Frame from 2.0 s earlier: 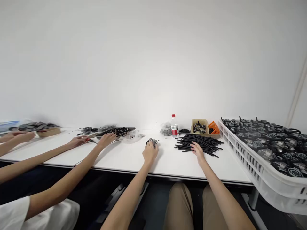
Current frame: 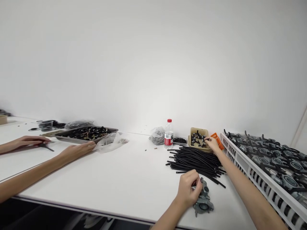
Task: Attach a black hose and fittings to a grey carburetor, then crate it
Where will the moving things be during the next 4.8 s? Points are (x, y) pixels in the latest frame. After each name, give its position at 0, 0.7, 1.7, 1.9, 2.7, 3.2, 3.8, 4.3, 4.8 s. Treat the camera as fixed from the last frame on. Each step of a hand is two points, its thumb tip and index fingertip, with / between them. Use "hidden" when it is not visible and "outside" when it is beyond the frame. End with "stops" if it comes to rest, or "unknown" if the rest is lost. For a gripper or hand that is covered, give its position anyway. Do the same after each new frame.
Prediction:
grey metal carburetor: (203, 199) (201, 188) (202, 184) (202, 183) (203, 183) (203, 184) stops
small black fitting: (205, 139) hidden (207, 170) (206, 169) (207, 170) (208, 171) stops
left hand: (201, 178)/(194, 187) (204, 171)/(203, 171) (201, 166)/(199, 164) stops

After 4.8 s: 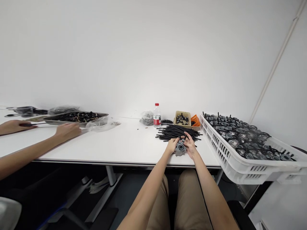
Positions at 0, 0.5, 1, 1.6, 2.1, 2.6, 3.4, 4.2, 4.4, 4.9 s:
black rubber hose: hidden hidden hidden hidden hidden hidden hidden (198, 138) (205, 135) (208, 154)
right hand: (183, 141)/(185, 132) (182, 141)/(186, 134) (184, 140)/(186, 135) (183, 139)/(186, 134) (185, 136)/(184, 136) (185, 135)/(183, 136) (183, 132)/(182, 132) (202, 131)/(200, 129) (201, 134)/(200, 134) (199, 148)/(195, 150)

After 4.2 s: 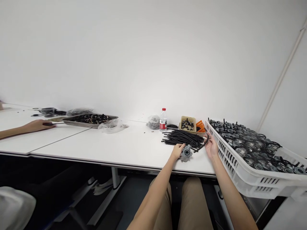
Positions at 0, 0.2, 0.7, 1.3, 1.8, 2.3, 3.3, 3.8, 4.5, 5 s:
black rubber hose: (203, 144) (211, 142) (214, 161) (207, 176) (207, 177) (199, 181) (201, 183) (206, 177) (208, 181) (203, 178)
right hand: (208, 138)/(206, 135) (207, 141)/(205, 140) (205, 155)/(200, 157) (189, 159)/(190, 161) (189, 160)/(191, 162) (183, 160)/(186, 164) (185, 158)/(187, 162) (192, 156)/(193, 161) (190, 156)/(193, 162) (190, 156)/(190, 160)

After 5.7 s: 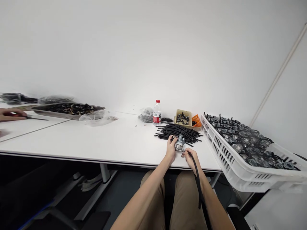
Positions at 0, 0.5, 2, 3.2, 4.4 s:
black rubber hose: (198, 174) (199, 177) (199, 142) (180, 157) (182, 146)
right hand: (183, 151)/(183, 156) (183, 151)/(182, 156) (191, 146)/(195, 144) (184, 152)/(181, 141) (185, 146)/(185, 146)

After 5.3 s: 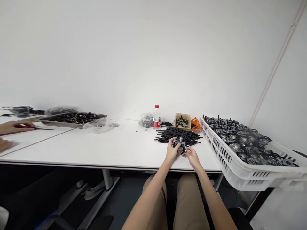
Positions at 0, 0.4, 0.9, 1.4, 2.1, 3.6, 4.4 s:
grey metal carburetor: (180, 147) (181, 147) (176, 147) (182, 149) (226, 138) (243, 145) (235, 147)
black rubber hose: (184, 148) (184, 149) (178, 149) (186, 147) (234, 143) hidden hidden
left hand: (179, 140)/(177, 138) (179, 139)/(178, 139) (171, 138)/(179, 138) unknown
right hand: (183, 147)/(184, 150) (184, 147)/(184, 150) (187, 146)/(188, 146) (182, 148)/(185, 143) (219, 144)/(234, 134) (242, 146)/(242, 135) (232, 156)/(237, 136)

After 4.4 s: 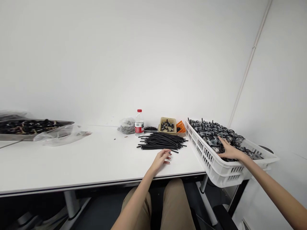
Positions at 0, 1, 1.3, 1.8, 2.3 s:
right hand: (215, 156)/(218, 137) (216, 149)/(218, 135) (218, 149)/(220, 136) (222, 141)/(224, 133) (230, 139)/(233, 132)

